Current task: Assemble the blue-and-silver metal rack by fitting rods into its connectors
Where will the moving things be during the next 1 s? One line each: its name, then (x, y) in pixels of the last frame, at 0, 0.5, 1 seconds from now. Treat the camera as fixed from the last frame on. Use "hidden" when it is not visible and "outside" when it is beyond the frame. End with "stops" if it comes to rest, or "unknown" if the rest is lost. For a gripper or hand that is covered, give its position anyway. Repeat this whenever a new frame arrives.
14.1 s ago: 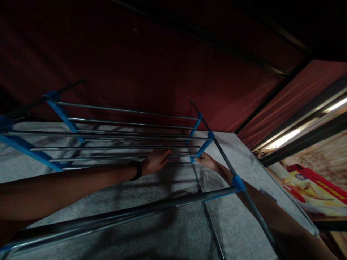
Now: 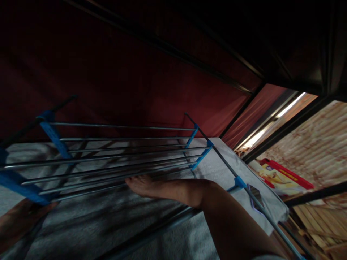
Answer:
blue-and-silver metal rack: (127, 177) (135, 178) (143, 179)

